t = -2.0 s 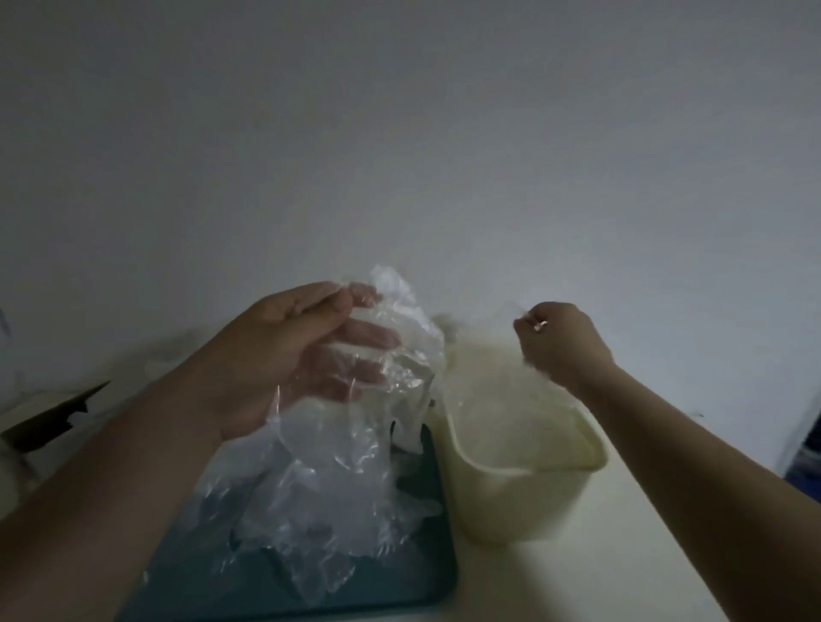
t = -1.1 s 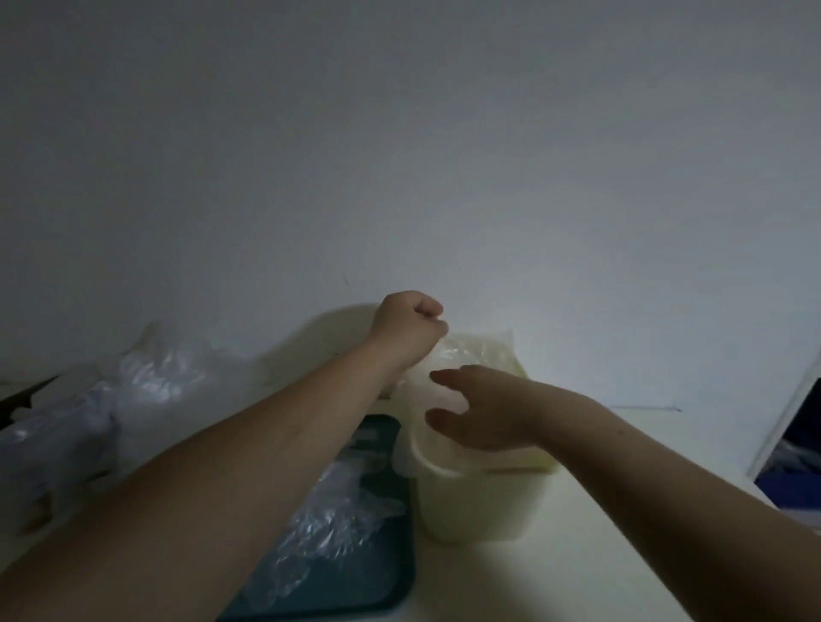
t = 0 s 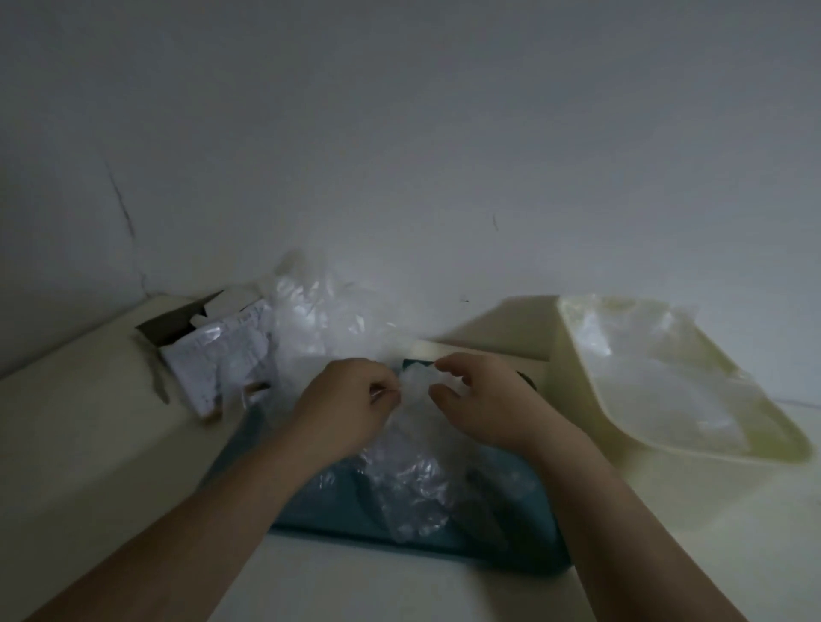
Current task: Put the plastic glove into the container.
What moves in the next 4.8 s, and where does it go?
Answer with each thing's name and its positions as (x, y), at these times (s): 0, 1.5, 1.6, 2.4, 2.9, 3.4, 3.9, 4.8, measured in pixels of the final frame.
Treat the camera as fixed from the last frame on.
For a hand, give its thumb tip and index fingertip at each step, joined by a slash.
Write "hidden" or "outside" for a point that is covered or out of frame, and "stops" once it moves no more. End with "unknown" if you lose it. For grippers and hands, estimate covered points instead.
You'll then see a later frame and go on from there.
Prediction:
clear plastic glove: (417, 449) (468, 444) (470, 452) (444, 428) (448, 430) (446, 437) (476, 377) (697, 368)
clear plastic glove: hidden hidden hidden hidden hidden (378, 378) (376, 382) (663, 331)
left hand: (397, 394)/(398, 404) (406, 422)/(380, 438) (402, 427)/(392, 437) (393, 343)/(402, 345) (400, 352)/(378, 297) (365, 315)/(382, 325) (359, 308)/(374, 308) (668, 264)/(655, 250)
right hand: (433, 385)/(436, 357) (451, 344)/(460, 385) (448, 348)/(465, 396) (440, 357)/(442, 373) (441, 356)/(438, 374) (453, 356)/(453, 377) (500, 293)/(486, 298) (740, 296)/(736, 259)

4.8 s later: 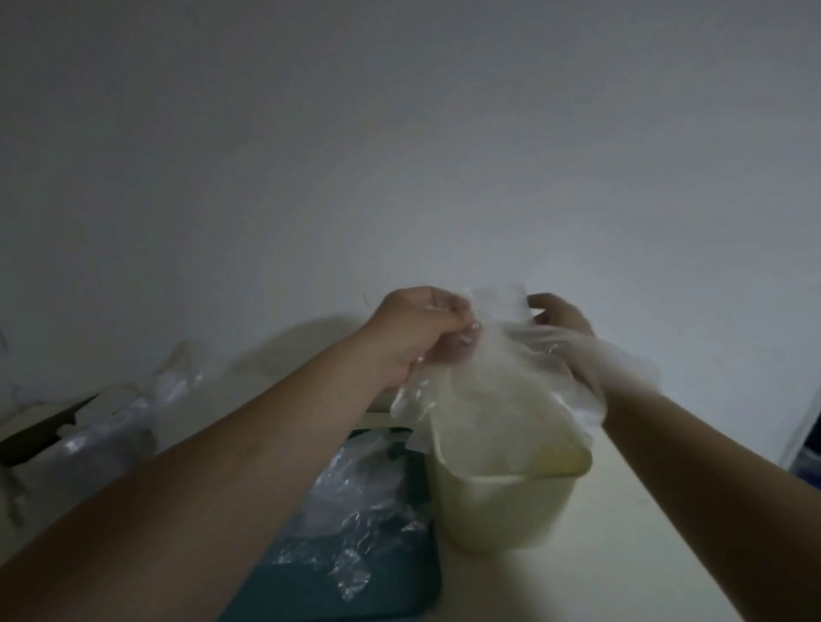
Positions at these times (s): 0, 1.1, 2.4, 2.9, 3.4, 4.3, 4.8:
clear plastic glove: (357, 500) (357, 500) (286, 487) (300, 508) (320, 525) (291, 507) (302, 505)
left hand: (472, 326)/(467, 315) (335, 451)/(328, 449) (267, 412)/(266, 407) (241, 428)/(245, 424) (273, 469)/(267, 470) (242, 430)/(234, 423) (266, 401)/(283, 414)
right hand: (538, 342)/(536, 313) (439, 402)/(445, 378) (309, 427)/(312, 427) (313, 400)/(320, 423) (299, 459)/(318, 479) (292, 439)/(293, 445) (292, 448)/(304, 458)

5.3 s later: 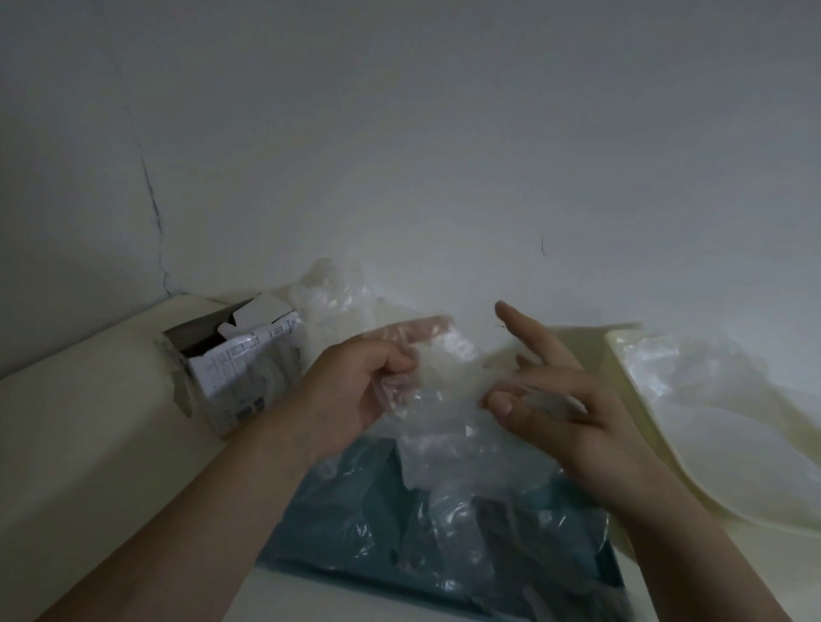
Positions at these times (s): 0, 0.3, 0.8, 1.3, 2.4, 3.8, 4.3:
clear plastic glove: (481, 475) (484, 483) (572, 480) (748, 415) hidden hidden hidden
clear plastic glove: hidden hidden (480, 454) (530, 388) (688, 379) hidden hidden
clear plastic glove: hidden hidden hidden (485, 525) (485, 525) (485, 478) (472, 472)
left hand: (414, 366)/(449, 331) (426, 370)/(472, 319) (481, 371)/(499, 359) (547, 316)/(563, 319) (659, 334)/(645, 288) (460, 386)/(474, 389) (458, 383)/(453, 387)
right hand: (494, 402)/(481, 412) (486, 402)/(489, 429) (587, 328)/(567, 324) (753, 324)/(752, 356) (659, 411)/(645, 377) (467, 421)/(488, 416) (509, 415)/(510, 385)

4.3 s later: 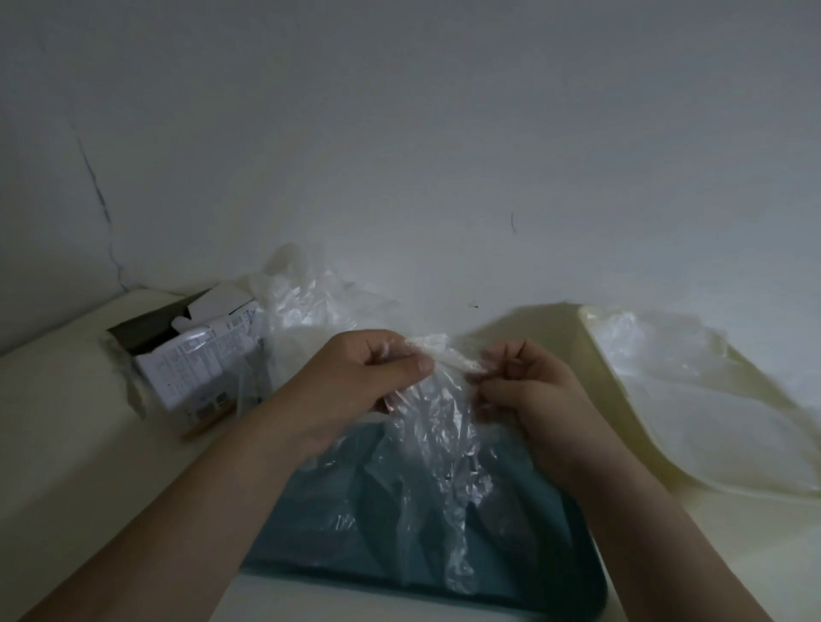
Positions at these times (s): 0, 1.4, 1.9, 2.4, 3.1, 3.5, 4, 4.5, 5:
clear plastic glove: (449, 455) (475, 471) (468, 462) (465, 442) (465, 456) (458, 437) (518, 425) (644, 376) hidden
clear plastic glove: hidden hidden hidden hidden (394, 393) (377, 453) (442, 464) (533, 386) (711, 362)
left hand: (427, 367)/(422, 372) (413, 364)/(420, 368) (438, 373)/(443, 342) (434, 377)/(426, 400) (408, 337)/(420, 333) (427, 340)/(439, 335) (436, 351)/(440, 376) (520, 287)/(515, 293) (677, 269)/(660, 275)
right hand: (482, 397)/(482, 366) (462, 395)/(460, 407) (458, 391)/(451, 406) (483, 369)/(473, 367) (462, 386)/(459, 389) (475, 338)/(462, 340) (581, 303)/(567, 333) (716, 282)/(699, 291) (817, 255)/(811, 225)

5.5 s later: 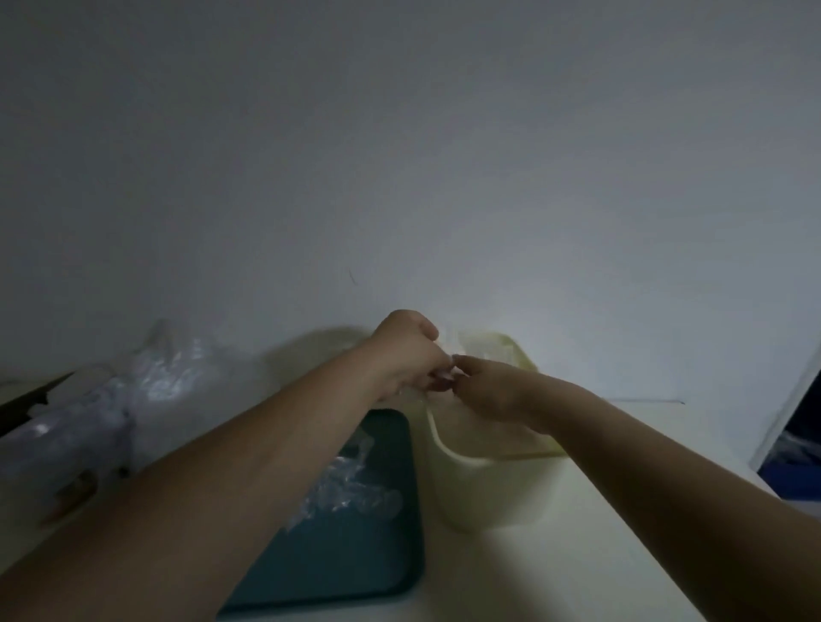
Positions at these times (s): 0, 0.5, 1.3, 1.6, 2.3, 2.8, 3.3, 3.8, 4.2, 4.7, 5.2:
clear plastic glove: (346, 485) (346, 485) (246, 522) (245, 464) (233, 455) (249, 472) (244, 458) (226, 428) (249, 484) (293, 500) (298, 546)
left hand: (447, 369)/(442, 348) (377, 390)/(374, 391) (276, 465)/(287, 452) (282, 410)/(280, 379) (258, 436)/(271, 418) (243, 424)/(261, 419) (262, 413)/(263, 413) (211, 378)/(204, 385) (268, 418)/(273, 419) (209, 488)/(202, 504) (279, 469)/(299, 431)
right hand: (451, 376)/(444, 363) (441, 427)/(447, 425) (278, 470)/(299, 424) (292, 429)/(290, 445) (273, 411)/(285, 427) (299, 399)/(305, 405) (283, 394)/(281, 428) (326, 389)/(324, 425) (281, 409)/(267, 423) (305, 400)/(319, 433) (295, 464)/(306, 490)

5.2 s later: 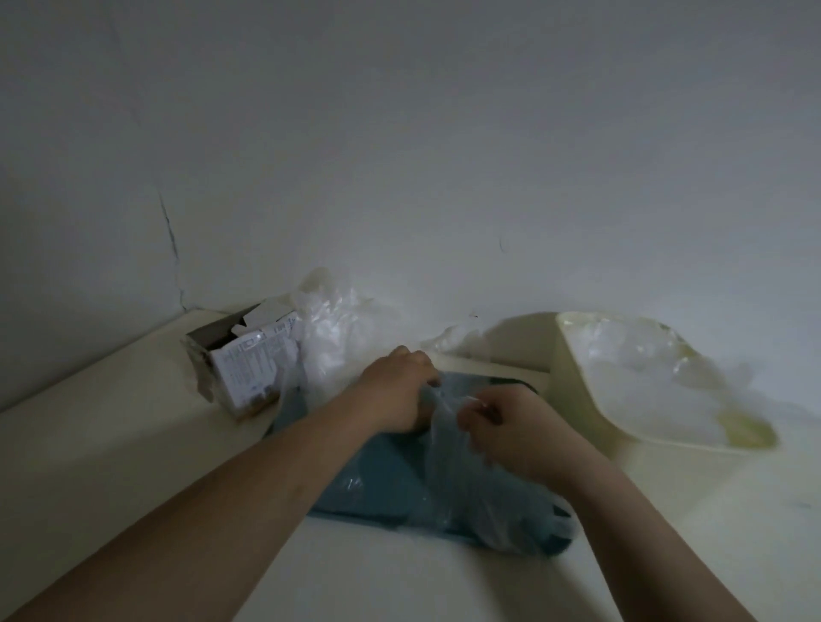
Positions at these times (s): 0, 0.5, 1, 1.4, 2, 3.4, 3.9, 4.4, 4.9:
clear plastic glove: (481, 481) (491, 493) (511, 490) (612, 462) (644, 373) hidden hidden hidden hidden
clear plastic glove: hidden (444, 353) (454, 386) (493, 359) (501, 307) (625, 371) hidden hidden hidden
bunch of clear plastic gloves: (346, 333) (346, 333) (346, 333) (346, 333) (346, 333) (346, 333) (346, 333) (346, 333) (353, 352)
left hand: (426, 415)/(439, 385) (442, 345)/(444, 354) (451, 313)/(475, 356) (500, 320)/(509, 331) (496, 246)/(514, 256) (541, 331)/(544, 318) (374, 335)/(359, 300) (348, 363)/(326, 303) (366, 394)/(378, 362)
right hand: (461, 410)/(468, 436) (498, 417)/(502, 439) (531, 385)/(505, 393) (599, 358)/(587, 380) (639, 292)/(640, 307) (590, 391)/(594, 389) (417, 364)/(411, 334) (359, 378)/(384, 327) (375, 390)/(391, 347)

